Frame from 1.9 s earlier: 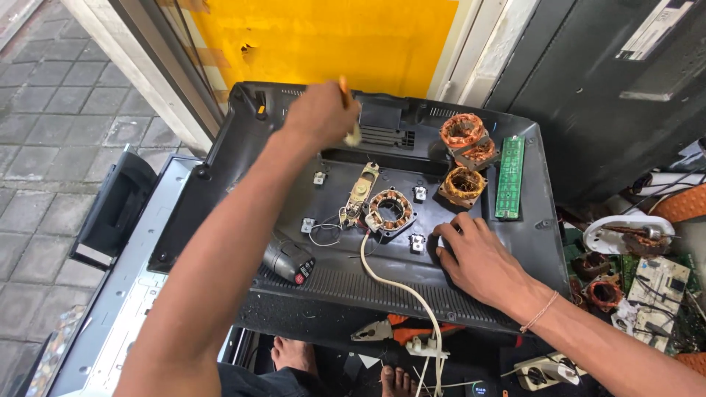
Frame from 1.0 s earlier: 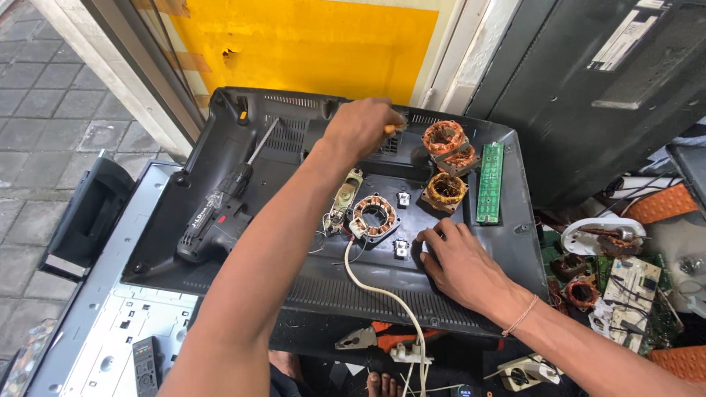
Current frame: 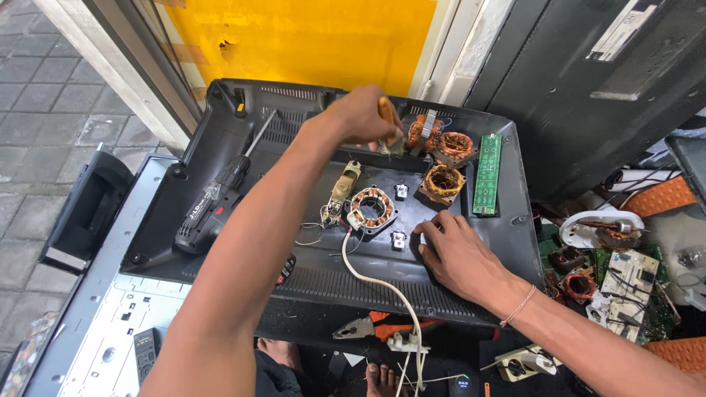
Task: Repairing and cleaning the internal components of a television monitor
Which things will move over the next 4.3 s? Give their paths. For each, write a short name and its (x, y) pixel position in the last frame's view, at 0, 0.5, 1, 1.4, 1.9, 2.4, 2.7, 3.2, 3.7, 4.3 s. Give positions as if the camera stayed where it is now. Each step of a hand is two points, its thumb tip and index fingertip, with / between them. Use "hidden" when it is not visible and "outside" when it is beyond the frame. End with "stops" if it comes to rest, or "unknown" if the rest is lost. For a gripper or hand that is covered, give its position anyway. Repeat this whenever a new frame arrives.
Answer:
orange-handled paintbrush: (389, 121) (379, 118) (321, 98) (334, 105) (339, 114) (348, 117) (353, 114) (317, 105) (320, 91) (321, 101)
left hand: (399, 137)/(400, 131) (364, 132)/(361, 124) (306, 105)/(304, 108) (320, 111)/(317, 110) (343, 116)/(344, 111) (342, 122)/(344, 120) (340, 125)/(339, 124) (313, 112)/(311, 109) (320, 97)/(316, 97) (324, 101)/(323, 96)

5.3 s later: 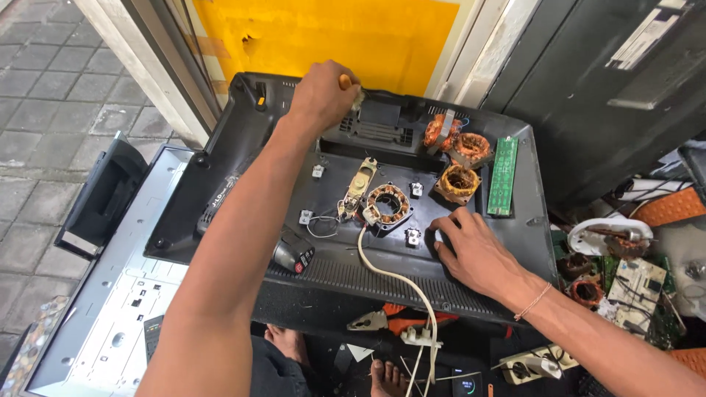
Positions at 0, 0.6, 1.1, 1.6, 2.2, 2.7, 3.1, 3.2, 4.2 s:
orange-handled paintbrush: (350, 88) (353, 84) (332, 89) (287, 87) (234, 85) (244, 83) (235, 82) (238, 86) (297, 159)
left hand: (356, 87)/(357, 90) (351, 82)/(343, 96) (332, 85)/(320, 97) (269, 86)/(261, 100) (230, 88)/(228, 90) (239, 87)/(244, 84) (246, 82)/(244, 76) (254, 88)/(255, 83) (311, 149)/(310, 164)

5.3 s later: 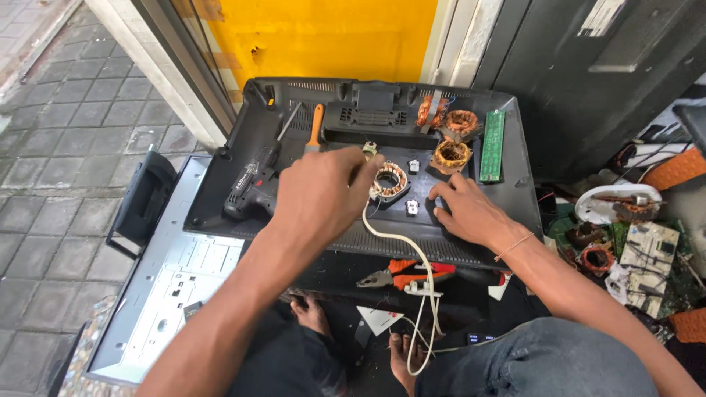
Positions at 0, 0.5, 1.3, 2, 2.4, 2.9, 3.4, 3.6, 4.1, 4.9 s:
orange-handled paintbrush: (316, 130) (316, 130) (318, 124) (391, 185) (363, 188) (369, 212) (369, 215) (369, 211) (357, 215) (364, 212)
motor stator with white cable: (388, 181) (388, 181) (388, 181) (388, 181) (388, 181) (384, 181) (382, 181) (382, 181) (429, 120) (433, 166)
left hand: (376, 166)/(362, 183) (325, 162)/(324, 156) (317, 149)/(298, 137) (391, 212)/(381, 211) (367, 209)/(350, 218) (369, 230)/(349, 232) (370, 232)/(350, 232) (369, 230)/(348, 231) (359, 232)/(338, 234) (362, 230)/(343, 233)
right hand: (436, 211)/(435, 200) (438, 211)/(436, 199) (436, 207)/(434, 197) (435, 213)/(436, 202) (420, 175)/(419, 160) (396, 185)/(383, 167) (374, 205)/(375, 158) (373, 207)/(376, 165) (414, 144)/(423, 102) (431, 190)/(417, 151)

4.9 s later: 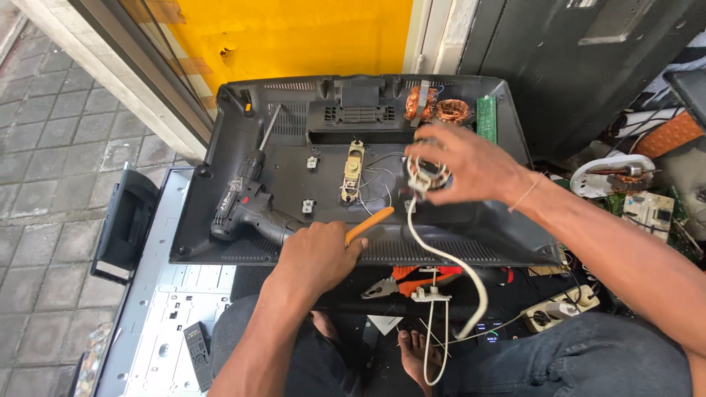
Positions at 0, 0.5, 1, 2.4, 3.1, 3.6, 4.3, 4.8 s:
orange-handled paintbrush: (360, 229) (358, 228) (368, 202) stops
motor stator with white cable: (427, 170) (430, 190) (430, 195) stops
yellowish copper coil stator: (439, 150) (439, 150) (444, 148) (404, 152) (400, 158) (395, 166) (371, 168) (370, 173)
left hand: (358, 244)/(339, 247) (358, 245)/(339, 246) (368, 219)/(347, 215) (372, 164)/(353, 166) (385, 157)/(371, 151) (395, 161)/(382, 160) (375, 163)/(353, 163) (367, 171)/(350, 165)
right hand: (426, 192)/(407, 153) (428, 211)/(416, 174) (447, 171)/(454, 159) (415, 124)/(406, 132) (408, 129)/(399, 135) (402, 132)/(393, 140) (405, 145)/(398, 155) (409, 178)/(403, 175)

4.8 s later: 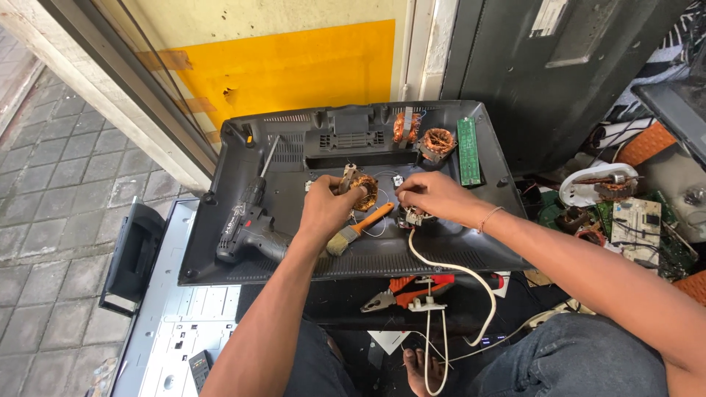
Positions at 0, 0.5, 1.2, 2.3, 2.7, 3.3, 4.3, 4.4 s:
left hand: (360, 190)/(345, 185) (375, 197)/(360, 186) (385, 193)/(361, 190) (386, 209)/(358, 198) stops
right hand: (400, 194)/(396, 193) (394, 227)/(398, 220) (396, 220)/(401, 215) stops

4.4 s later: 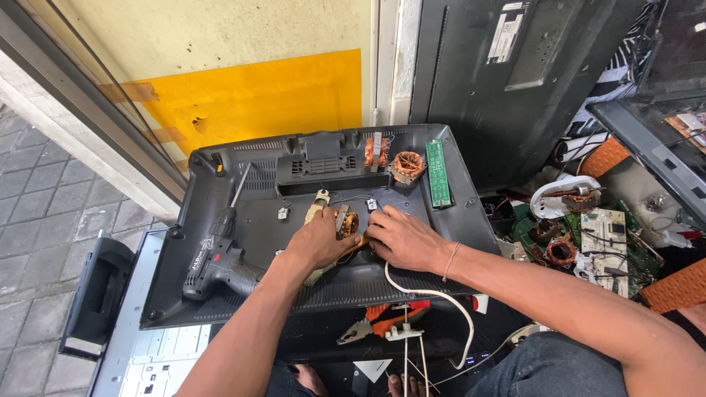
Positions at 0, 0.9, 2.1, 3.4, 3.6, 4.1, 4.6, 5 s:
left hand: (357, 236)/(330, 225) (387, 182)/(366, 121) (348, 236)/(342, 207) (347, 236)/(341, 207) (348, 238)/(341, 209) (351, 241)/(343, 208) (319, 219)/(307, 205) (213, 185)/(162, 186)

